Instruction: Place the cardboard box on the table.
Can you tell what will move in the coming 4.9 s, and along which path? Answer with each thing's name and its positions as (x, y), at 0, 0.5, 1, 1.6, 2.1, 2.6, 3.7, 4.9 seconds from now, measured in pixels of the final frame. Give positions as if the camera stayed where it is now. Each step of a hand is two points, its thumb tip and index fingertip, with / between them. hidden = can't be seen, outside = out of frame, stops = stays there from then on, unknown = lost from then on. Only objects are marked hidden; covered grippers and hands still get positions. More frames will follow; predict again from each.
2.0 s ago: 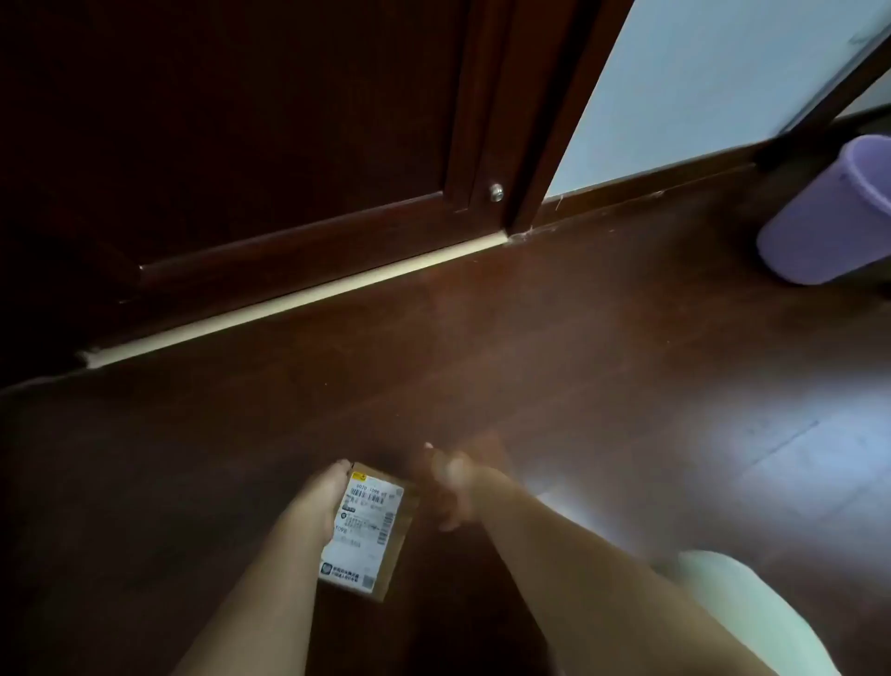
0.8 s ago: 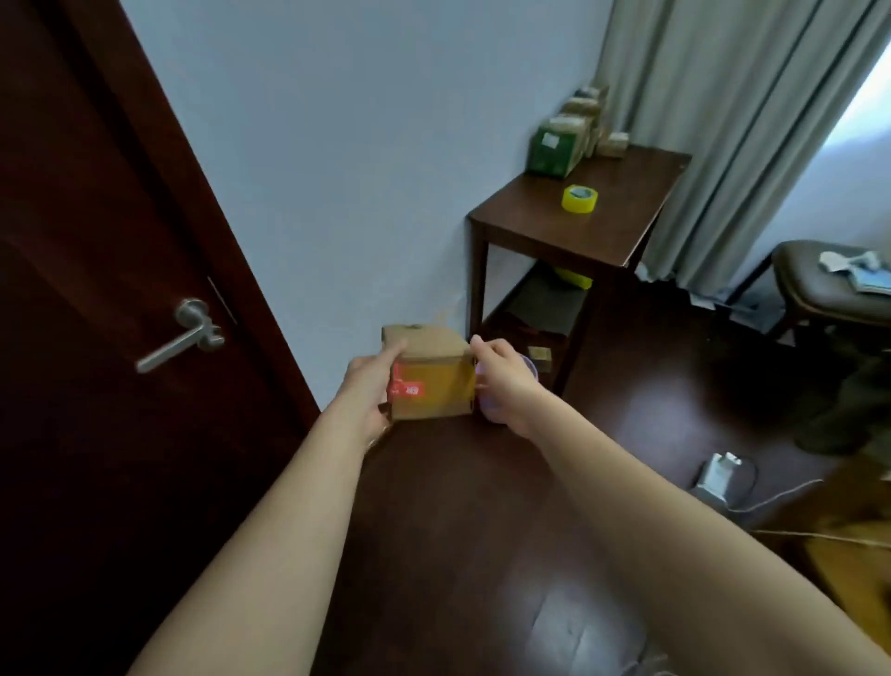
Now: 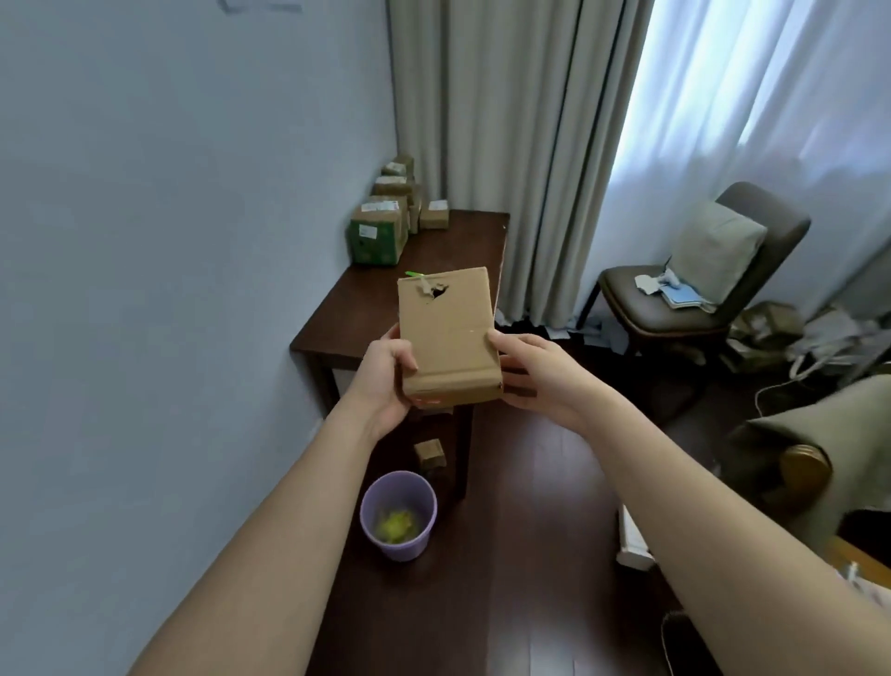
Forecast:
small cardboard box with red tape and a hole: (450, 337) (557, 231) (560, 190) (542, 157) (508, 155) (460, 177) (442, 222) (442, 222)
left hand: (416, 369)/(429, 325) (536, 230)/(549, 225) (568, 167)/(546, 179) (536, 140)/(531, 150) (494, 142)/(491, 155) (443, 162)/(442, 181) (429, 223)/(437, 239) (430, 226)/(430, 237)
right hand: (484, 332)/(484, 347) (587, 233)/(581, 238) (581, 187)/(576, 195) (557, 150)/(554, 154) (514, 141)/(516, 144) (459, 161)/(462, 170) (432, 206)/(430, 217) (432, 201)/(428, 211)

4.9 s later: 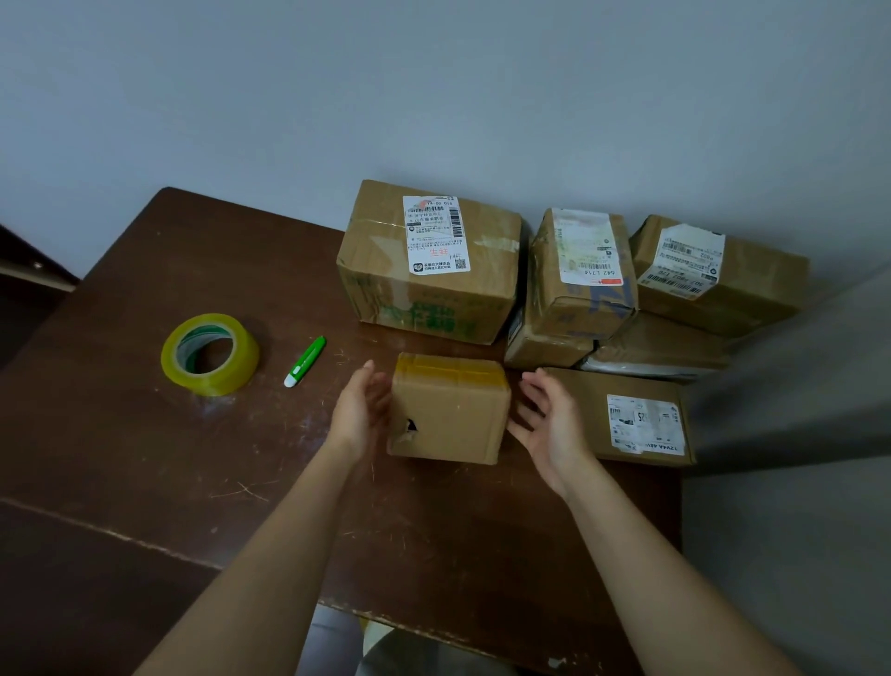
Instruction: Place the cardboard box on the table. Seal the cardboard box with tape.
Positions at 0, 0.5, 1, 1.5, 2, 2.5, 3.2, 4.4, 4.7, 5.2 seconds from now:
small cardboard box with red tape and a hole: (448, 408) (448, 397) (455, 387) (447, 416) (448, 417) (439, 429) stops
yellow roll of packing tape: (210, 354) (210, 354) (210, 354) (210, 354) (210, 354) (210, 354) (211, 354) (336, 265) (432, 295) (411, 302)
left hand: (375, 365)/(393, 378) (403, 412)/(399, 384) (374, 347)/(382, 361) (414, 430)/(395, 386) (407, 424)/(399, 382) (266, 410)/(277, 383) (153, 402)/(168, 380) (265, 241)/(319, 269) (357, 240)/(395, 281) (383, 290)/(402, 322)
right hand: (529, 375)/(520, 372) (488, 390)/(494, 371) (523, 356)/(502, 352) (471, 412)/(493, 368) (472, 422)/(486, 374) (446, 368)/(459, 321) (218, 377)/(226, 341) (319, 283)/(348, 269) (437, 289)/(446, 275) (382, 342)/(420, 256)

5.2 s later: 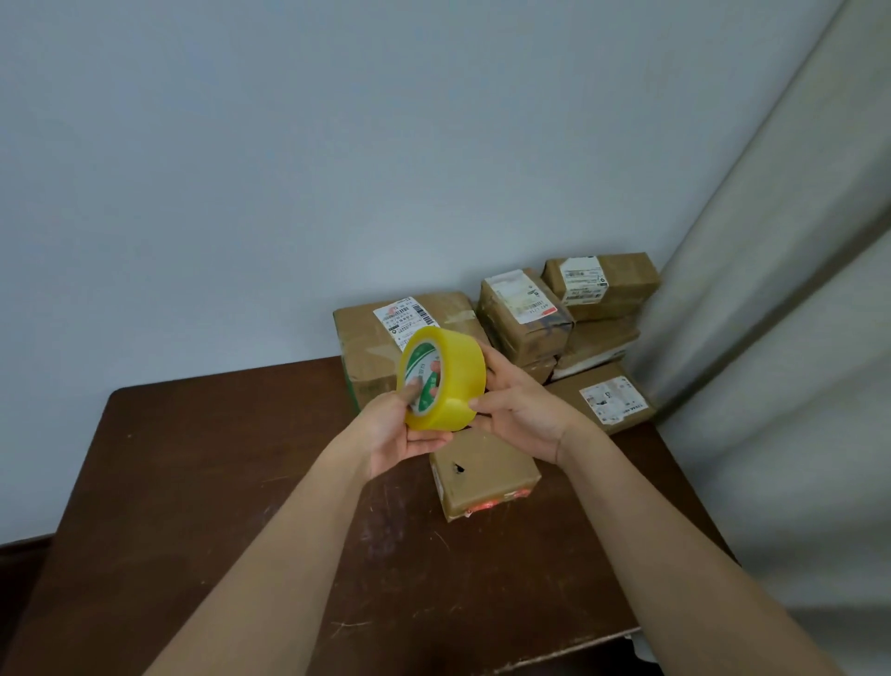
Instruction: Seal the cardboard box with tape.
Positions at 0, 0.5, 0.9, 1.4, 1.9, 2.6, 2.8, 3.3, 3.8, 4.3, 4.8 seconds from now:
small cardboard box with red tape and a hole: (484, 473) (484, 473) (484, 473) (484, 473) (484, 473) (484, 473) (484, 473) (476, 464) (444, 460) (441, 453) (440, 441)
yellow roll of packing tape: (441, 379) (418, 391) (440, 418) (453, 425) (444, 415) (460, 446) (455, 429) (419, 433) (387, 520) (436, 538) (452, 536)
left hand: (421, 378)/(442, 396) (403, 396)/(420, 405) (420, 382)/(410, 376) (429, 400)/(432, 403) (401, 374)/(407, 379) (432, 400)/(441, 398) (437, 398)/(440, 403) (394, 397)/(393, 407) (357, 452)/(359, 460) (395, 473)/(399, 483) (411, 476)/(415, 483)
right hand: (459, 407)/(446, 342) (431, 394)/(427, 354) (437, 388)/(428, 377) (438, 399)/(436, 383) (449, 405)/(435, 377) (458, 443)/(453, 399) (471, 430)/(464, 388) (488, 468)/(505, 421) (432, 481)/(452, 414) (449, 490)/(450, 427) (428, 479)/(454, 430)

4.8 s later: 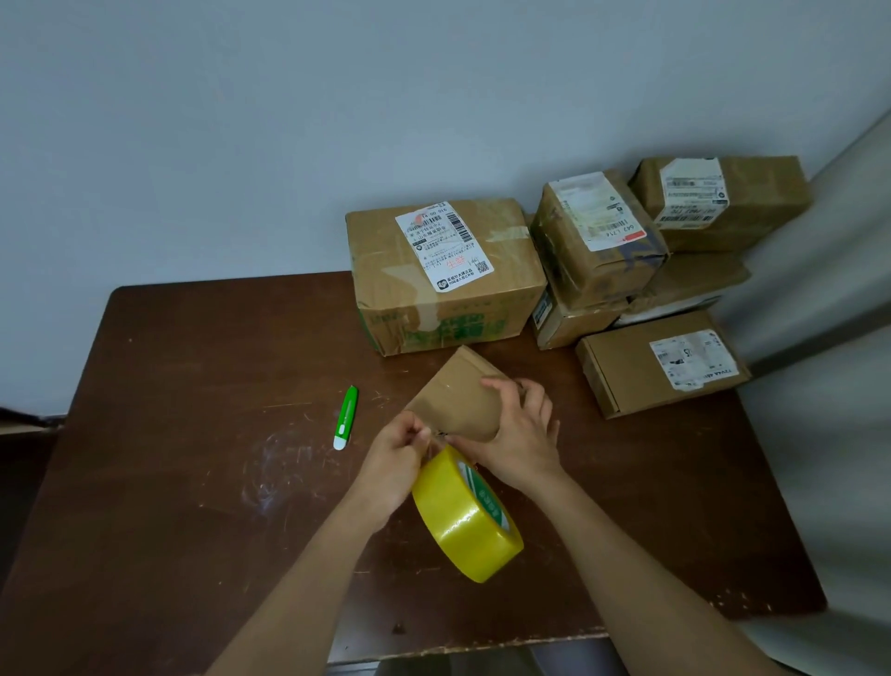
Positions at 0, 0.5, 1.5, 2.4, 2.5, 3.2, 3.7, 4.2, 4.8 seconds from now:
small cardboard box with red tape and a hole: (462, 401) (451, 402) (460, 419) stops
yellow roll of packing tape: (466, 513) (467, 516) (463, 484) (506, 447) (509, 462) (534, 477) (541, 487) (536, 489) (532, 490)
left hand: (426, 431)/(428, 443) (420, 439)/(419, 452) (414, 419)/(412, 433) (395, 362)/(392, 375) (402, 373)/(401, 387) (403, 399)/(402, 413) (397, 404)/(396, 417) (403, 406)/(399, 421) (412, 410)/(401, 413)
right hand: (445, 437)/(483, 378) (441, 433)/(483, 382) (508, 411)/(502, 418) (520, 441)/(506, 446) (521, 448)/(509, 459) (528, 459)/(534, 473) (521, 461)/(560, 468) (515, 464)/(558, 471) (516, 471)/(547, 475)

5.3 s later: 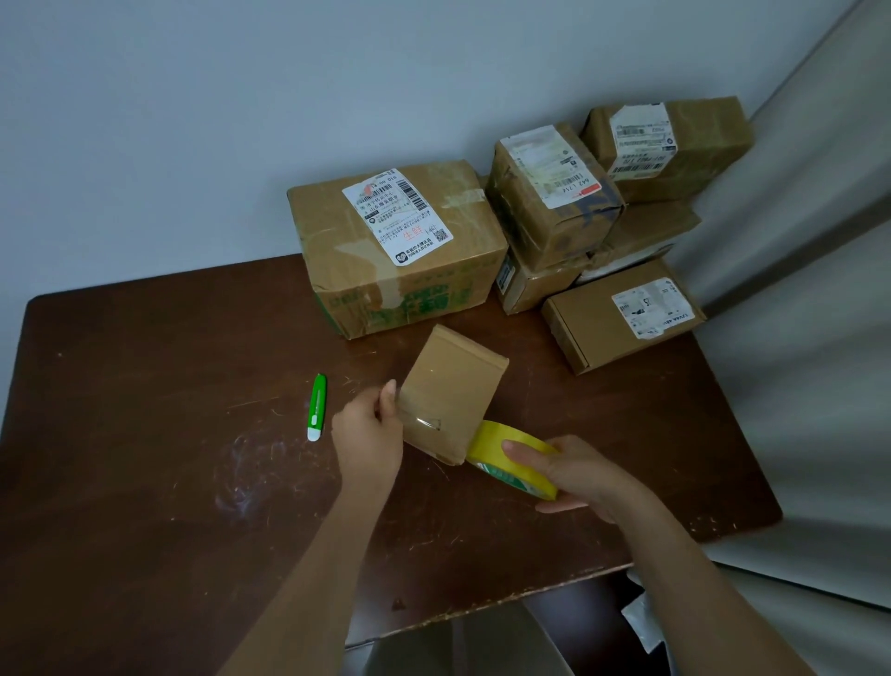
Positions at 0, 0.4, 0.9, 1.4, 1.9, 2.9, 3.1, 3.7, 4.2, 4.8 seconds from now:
small cardboard box with red tape and a hole: (450, 394) (457, 391) (474, 379) (488, 379) (477, 387) (480, 372) (475, 369) (449, 364) stops
yellow roll of packing tape: (514, 459) (510, 460) (506, 461) (508, 463) (508, 455) (534, 429) (531, 436) (506, 462) (495, 452) (509, 472)
left hand: (387, 384)/(396, 411) (409, 371)/(396, 375) (445, 361)/(417, 387) (461, 380)/(422, 371) (464, 463)/(422, 357) (466, 435)/(413, 346) (460, 433)/(413, 346) (439, 433)/(406, 371) (423, 405)/(412, 384) (362, 378)/(372, 367)
right hand: (499, 442)/(526, 444) (496, 440)/(527, 444) (498, 444)/(521, 451) (505, 444)/(516, 450) (508, 504)/(517, 460) (536, 442)/(496, 381) (530, 437)/(482, 385) (487, 453)/(448, 394) (472, 435)/(452, 402) (451, 434)/(470, 422)

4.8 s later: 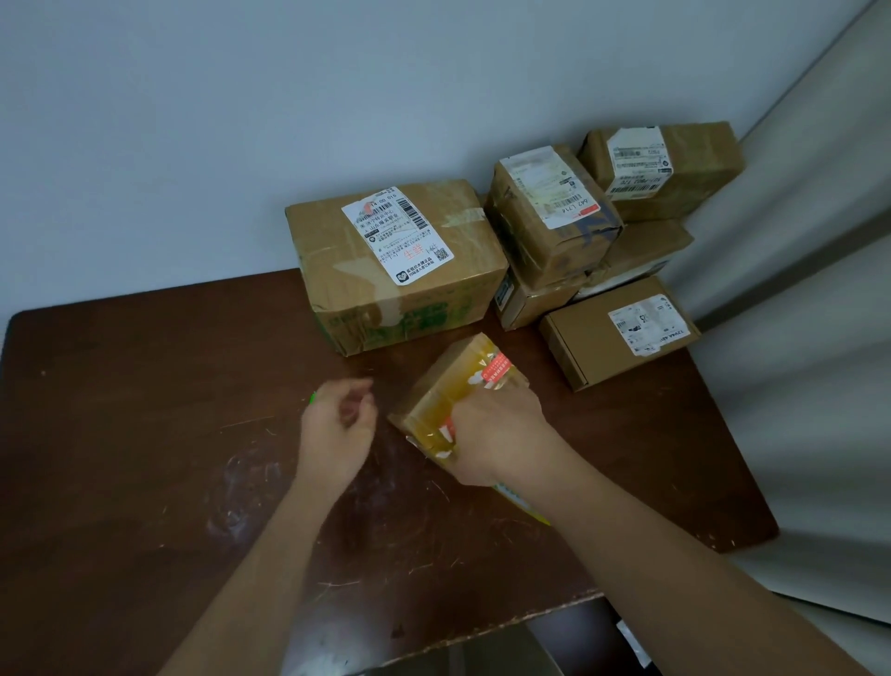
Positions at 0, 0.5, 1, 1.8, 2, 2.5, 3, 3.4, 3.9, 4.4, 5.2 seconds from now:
small cardboard box with red tape and a hole: (457, 397) (452, 386) (456, 385) (444, 382) (442, 382) (454, 414) (451, 408) (433, 398) (430, 404) stops
yellow roll of packing tape: (512, 496) (491, 471) (483, 447) (511, 486) (499, 480) (500, 473) (504, 477) (476, 449) (464, 443) (523, 475) (514, 476)
left hand: (361, 399)/(371, 386) (441, 342)/(424, 358) (457, 345)/(425, 356) (451, 333)/(415, 357) (449, 332)/(412, 357) (437, 352)/(428, 400) (456, 355)/(421, 343) (413, 344)/(406, 360) (395, 355)/(398, 379) (404, 352)/(407, 390) (444, 367)/(403, 395)
right hand: (453, 457)/(472, 445) (459, 454)/(445, 418) (459, 449)/(446, 394) (479, 471)/(467, 411) (471, 467)/(458, 410) (475, 473)/(459, 417) (460, 466)/(443, 412) (459, 455)/(430, 391) (455, 451)/(419, 397) (509, 472)/(463, 415) (500, 471)/(461, 421)

